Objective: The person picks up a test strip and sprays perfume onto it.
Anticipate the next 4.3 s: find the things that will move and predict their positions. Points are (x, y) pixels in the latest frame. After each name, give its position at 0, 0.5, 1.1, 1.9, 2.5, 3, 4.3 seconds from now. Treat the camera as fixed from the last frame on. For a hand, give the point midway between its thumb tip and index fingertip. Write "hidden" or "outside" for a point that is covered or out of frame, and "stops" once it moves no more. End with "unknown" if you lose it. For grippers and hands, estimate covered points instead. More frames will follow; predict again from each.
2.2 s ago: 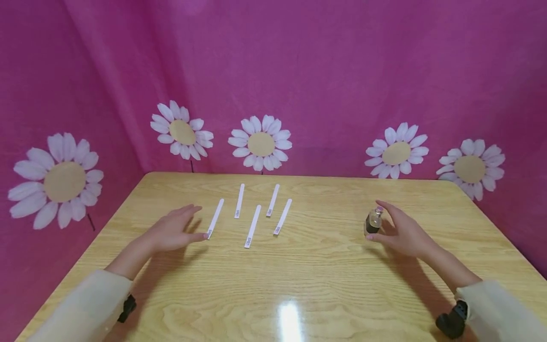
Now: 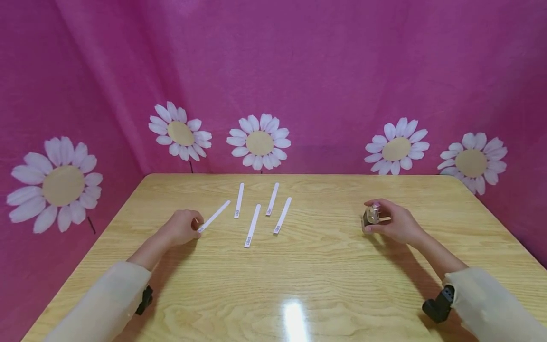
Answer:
small glass perfume bottle: (371, 217) (370, 217) (367, 218) (349, 215) (341, 216) (328, 224) (324, 216)
white paper test strip: (214, 217) (214, 216) (217, 218) (234, 217) (254, 221) (268, 221) (274, 224)
left hand: (208, 228) (208, 229) (215, 228) (232, 230) (249, 231) (260, 233) (265, 236)
right hand: (364, 215) (363, 215) (361, 216) (344, 210) (336, 212) (320, 214) (313, 208)

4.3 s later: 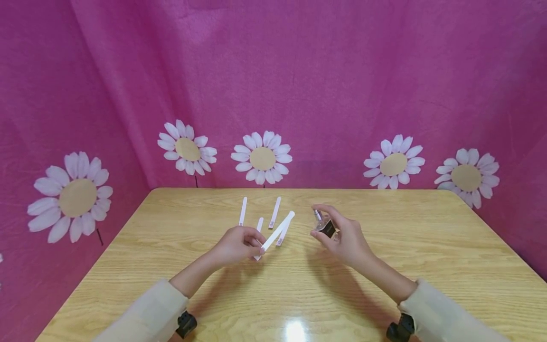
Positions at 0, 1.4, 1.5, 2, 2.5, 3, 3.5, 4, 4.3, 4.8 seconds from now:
small glass perfume bottle: (325, 226) (350, 223) (352, 223) (355, 228) (352, 227) (345, 225) (341, 226) (341, 227) stops
white paper test strip: (277, 234) (230, 227) (225, 227) (216, 231) stops
left hand: (268, 246) (230, 238) (227, 237) (219, 238) (220, 230) (238, 224) (249, 223) (244, 223) stops
right hand: (315, 219) (343, 214) (344, 214) (348, 216) (344, 216) (338, 215) (335, 216) (333, 218) stops

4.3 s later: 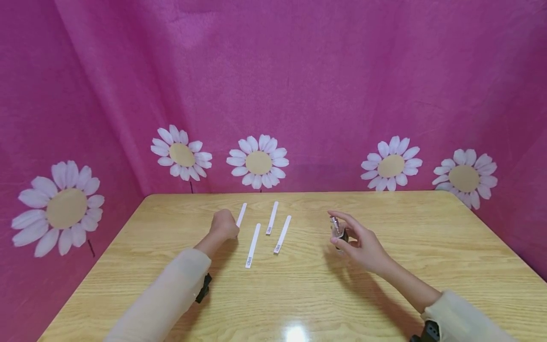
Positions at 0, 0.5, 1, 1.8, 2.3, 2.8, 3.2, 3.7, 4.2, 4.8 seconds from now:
small glass perfume bottle: (339, 233) (339, 235) (343, 235) (345, 236) (343, 237) (346, 239) (339, 240) (328, 241) stops
white paper test strip: (240, 218) (240, 218) (241, 221) (248, 224) (251, 227) (248, 227) (254, 234) (272, 244) (282, 249) (282, 250)
left hand: (237, 228) (238, 230) (241, 230) (240, 230) (240, 233) (244, 232) (252, 245) (267, 255) (275, 261) (275, 261)
right hand: (331, 224) (331, 225) (334, 225) (335, 227) (334, 228) (337, 230) (331, 231) (318, 234) stops

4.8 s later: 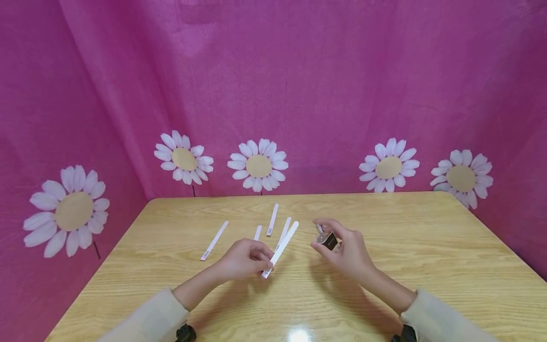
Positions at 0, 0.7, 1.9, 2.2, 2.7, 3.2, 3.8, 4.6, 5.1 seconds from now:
small glass perfume bottle: (327, 238) (342, 239) (340, 242) (340, 244) (340, 245) stops
white paper test strip: (281, 249) (255, 237) (237, 239) (240, 232) stops
left hand: (275, 261) (253, 249) (240, 242) (247, 244) (260, 256) (253, 257) stops
right hand: (315, 231) (331, 230) (331, 233) (331, 236) (330, 237) stops

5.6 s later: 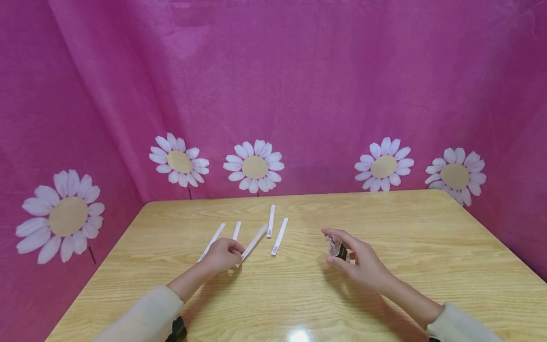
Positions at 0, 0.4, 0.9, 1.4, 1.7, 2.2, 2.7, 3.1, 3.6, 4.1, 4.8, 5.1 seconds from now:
small glass perfume bottle: (337, 249) (334, 247) (329, 246) (321, 239) (315, 236) (312, 236) (315, 237) (319, 233) (333, 229) (339, 231) (341, 233) (342, 233)
white paper test strip: (253, 245) (251, 240) (260, 244) (264, 245) (269, 246) (269, 244) (268, 243) (265, 239) (252, 228) (248, 220) (249, 213) (249, 213)
left hand: (246, 254) (250, 252) (257, 254) (262, 256) (266, 257) (267, 257) (267, 257) (264, 255) (257, 238) (255, 226) (261, 223) (271, 226)
right hand: (326, 241) (324, 241) (319, 239) (311, 231) (304, 229) (301, 230) (303, 229) (307, 225) (322, 221) (328, 223) (331, 224) (333, 225)

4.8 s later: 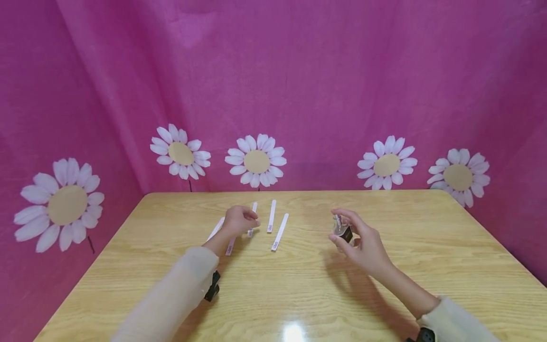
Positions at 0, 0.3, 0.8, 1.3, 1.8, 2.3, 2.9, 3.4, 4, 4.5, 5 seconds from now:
small glass perfume bottle: (343, 231) (344, 231) (346, 232) (348, 234) (348, 235) (346, 236) (342, 240) (341, 241) (332, 239) (328, 230) (326, 228)
white paper test strip: (272, 216) (272, 216) (273, 215) (276, 216) (276, 216) (278, 219) (278, 230) (277, 238) (269, 231) (273, 235) (277, 236)
left hand: (262, 219) (272, 222) (274, 225) (269, 225) (270, 223) (272, 227) (273, 240) (268, 247) (263, 242) (266, 246) (270, 248)
right hand: (333, 222) (335, 222) (337, 224) (338, 226) (337, 227) (336, 228) (331, 230) (330, 232) (322, 231) (316, 223) (314, 221)

